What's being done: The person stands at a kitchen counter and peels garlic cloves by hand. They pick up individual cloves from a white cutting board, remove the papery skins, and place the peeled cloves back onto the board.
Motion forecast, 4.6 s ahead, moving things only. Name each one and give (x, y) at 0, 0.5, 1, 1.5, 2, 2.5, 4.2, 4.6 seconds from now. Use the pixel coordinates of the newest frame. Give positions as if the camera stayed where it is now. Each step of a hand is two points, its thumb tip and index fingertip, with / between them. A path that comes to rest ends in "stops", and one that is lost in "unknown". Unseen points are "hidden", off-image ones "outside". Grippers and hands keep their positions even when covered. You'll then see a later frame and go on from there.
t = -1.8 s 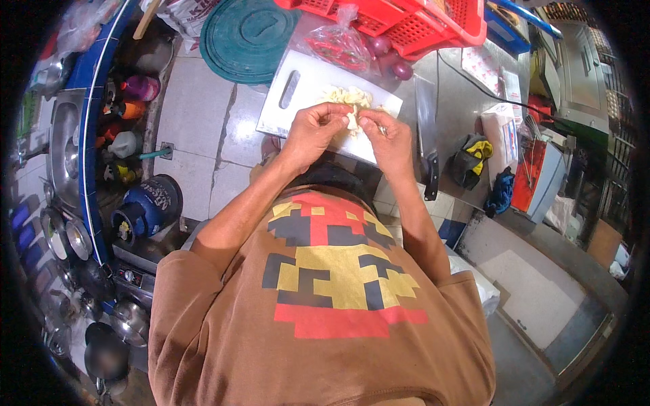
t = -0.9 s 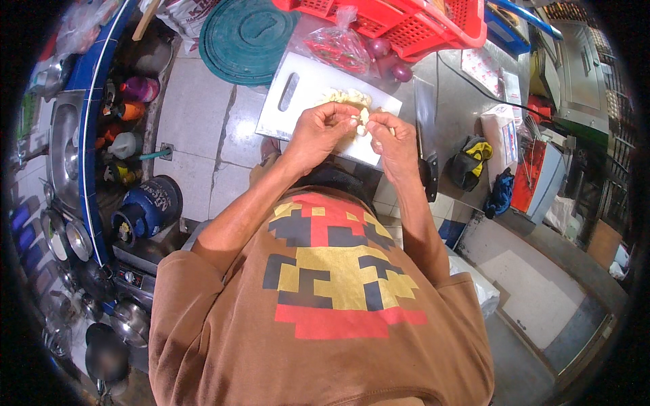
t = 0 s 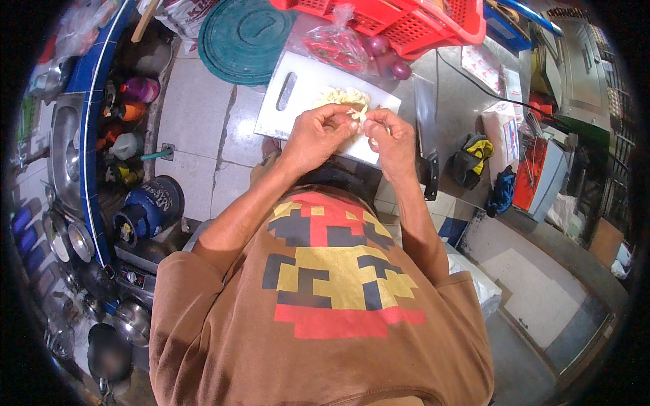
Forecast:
bunch of papery garlic skins: (386, 130) (384, 129) (374, 137) (380, 135) (380, 133) (381, 124) (400, 134) (399, 142)
left hand: (356, 123)/(356, 117) (353, 124)/(351, 120) (353, 123)/(354, 115) (351, 121)/(351, 115) (355, 119)/(350, 114) (344, 119)/(344, 111) (356, 127)/(355, 112) (339, 114)/(339, 113)
right hand: (366, 123)/(364, 120) (363, 122)/(360, 120) (363, 134)/(363, 120) (365, 127)/(362, 121) (366, 123)/(366, 117) (383, 115)/(377, 115) (408, 108)/(403, 125) (398, 112)/(403, 131)

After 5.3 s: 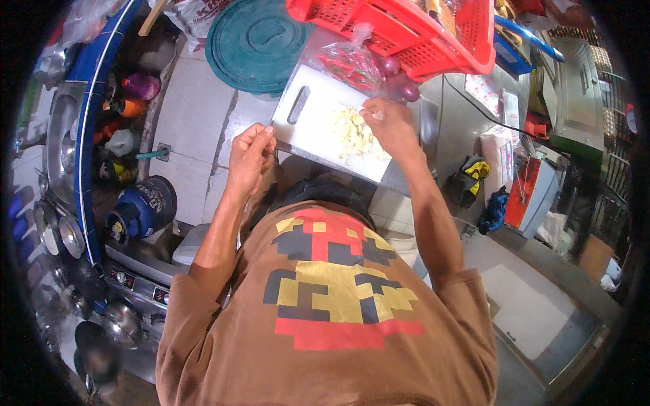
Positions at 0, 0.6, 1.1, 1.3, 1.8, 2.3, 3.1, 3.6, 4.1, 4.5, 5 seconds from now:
garlic clove: hidden (349, 107) (351, 123) (355, 127) (355, 133) (352, 136) (356, 142) (359, 147) (363, 142) (362, 142) (360, 138)
bunch of papery garlic skins: (378, 116) (362, 116) (378, 139) (381, 143) (391, 145) (380, 154) (389, 150) (390, 153) (393, 146) (390, 147) (385, 145)
left hand: (269, 127)/(264, 144) (276, 123)/(274, 138) (350, 128)/(352, 116) (353, 132)/(356, 122) (352, 131)/(351, 125) (358, 143)/(354, 133) (362, 146)/(360, 138) (357, 151)/(361, 141) (363, 150)/(361, 136) (363, 147)/(363, 135) (354, 138)/(353, 131)
right hand: (366, 111)/(368, 106) (353, 113)/(352, 106) (361, 132)/(362, 127) (364, 138)/(366, 132) (374, 139)/(373, 139) (365, 148)/(364, 142) (369, 145)/(369, 138) (369, 151)/(367, 146) (372, 142)/(369, 141) stops

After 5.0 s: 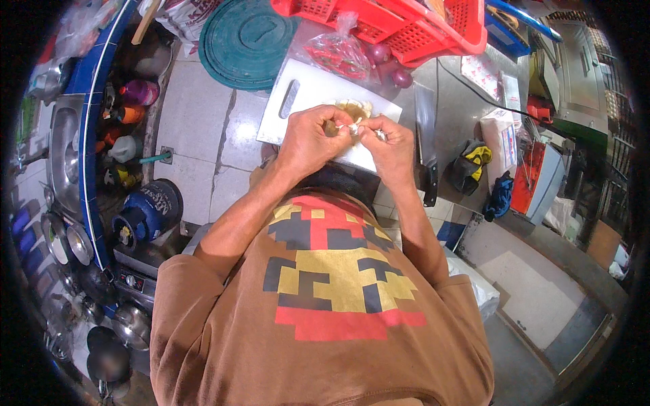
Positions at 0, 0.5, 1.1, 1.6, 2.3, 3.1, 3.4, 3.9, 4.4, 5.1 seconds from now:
garlic clove: hidden hidden hidden hidden (382, 140) (382, 140) (375, 133) (370, 128) hidden hidden
bunch of papery garlic skins: (380, 134) (390, 138) (383, 136) (385, 132) (413, 149) (393, 139) (387, 139) (394, 139) hidden hidden
left hand: (347, 129)/(346, 121) (342, 124)/(341, 114) (362, 133)/(364, 118) (353, 130)/(354, 119) (320, 102)/(322, 110) (311, 108)/(307, 127) (323, 114)/(316, 132) (362, 137)/(364, 122) (340, 116)/(339, 112) (346, 106)/(351, 110)
right hand: (361, 130)/(360, 128) (390, 123)/(387, 125) (385, 123)/(380, 125) (392, 121)/(387, 120) (425, 128)/(418, 132) (379, 137)/(381, 131) (377, 132)/(379, 129) (376, 131)/(375, 130) (343, 119)/(346, 117) (356, 113)/(352, 113)

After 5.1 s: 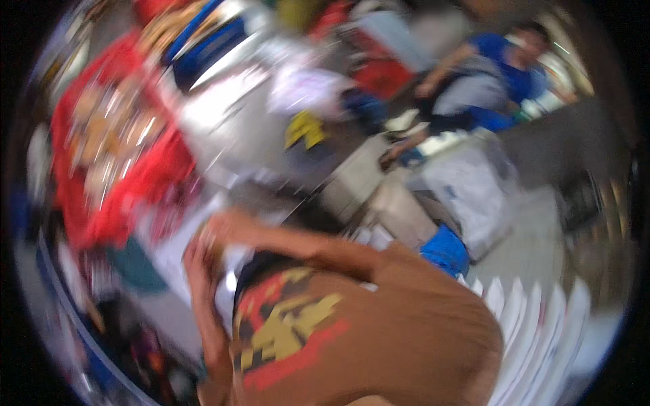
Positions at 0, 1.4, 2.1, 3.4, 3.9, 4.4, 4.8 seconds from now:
bunch of papery garlic skins: hidden (238, 239) (240, 244) (235, 235) (227, 228) (232, 229) (234, 228)
left hand: (202, 240)/(209, 235) (222, 246)/(215, 244) (226, 247)/(220, 241) (220, 241)/(216, 234) (221, 242)/(217, 231) (228, 245)/(221, 237) (224, 243)/(214, 235)
right hand: (210, 235)/(213, 234) (225, 233)/(226, 235) (222, 234)/(223, 235) (223, 224)/(226, 227) (219, 213)/(222, 217) (223, 212)/(226, 217) (221, 215)/(217, 214)

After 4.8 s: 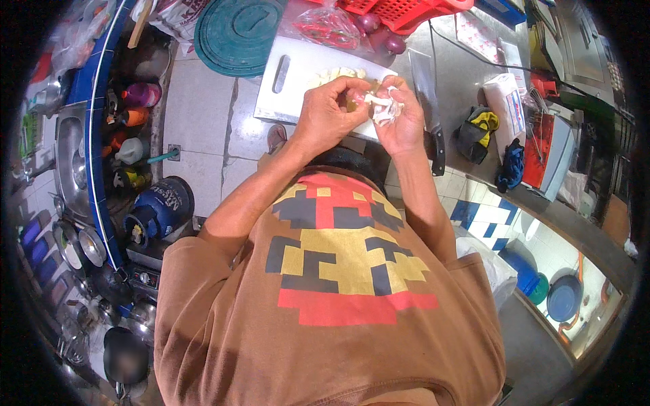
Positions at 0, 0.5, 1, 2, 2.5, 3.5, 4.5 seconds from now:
bunch of papery garlic skins: (387, 108) (405, 115) (382, 115) (382, 110) (387, 103) (395, 100) (393, 118)
left hand: (365, 105)/(366, 89) (341, 92)/(342, 80) (313, 92)/(310, 85) (361, 104)/(365, 97) (358, 108)/(360, 92) (293, 88)/(295, 90) (302, 88)/(303, 91)
right hand: (394, 87)/(390, 83) (408, 94)/(403, 92) (376, 113)/(377, 105) (393, 86)/(384, 87) (402, 77)/(393, 78) (378, 101)/(385, 88) (376, 114)/(377, 104)

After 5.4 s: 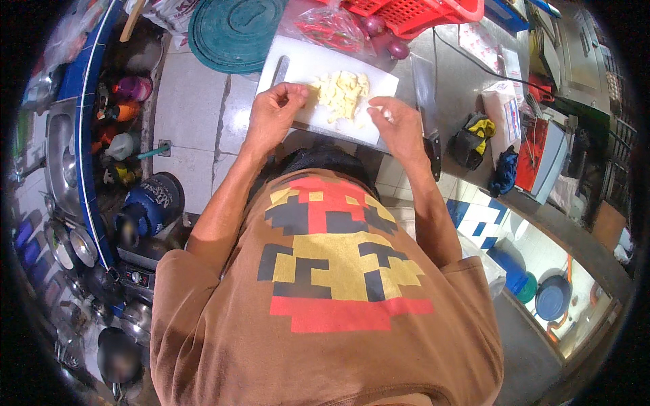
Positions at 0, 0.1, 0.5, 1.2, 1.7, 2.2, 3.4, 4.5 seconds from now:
garlic clove: hidden hidden (372, 101) (360, 100) (361, 102) (359, 98) (357, 98) hidden
bunch of papery garlic skins: (387, 114) (370, 115) (400, 110) (390, 109) (404, 110) (397, 109) (387, 111) (397, 109)
left hand: (305, 92)/(306, 96) (304, 92)/(306, 95) (310, 95)/(311, 96) (355, 105)/(353, 95) (359, 108)/(354, 99) (353, 105)/(350, 89) (350, 105)/(351, 92) (343, 96)/(350, 84)

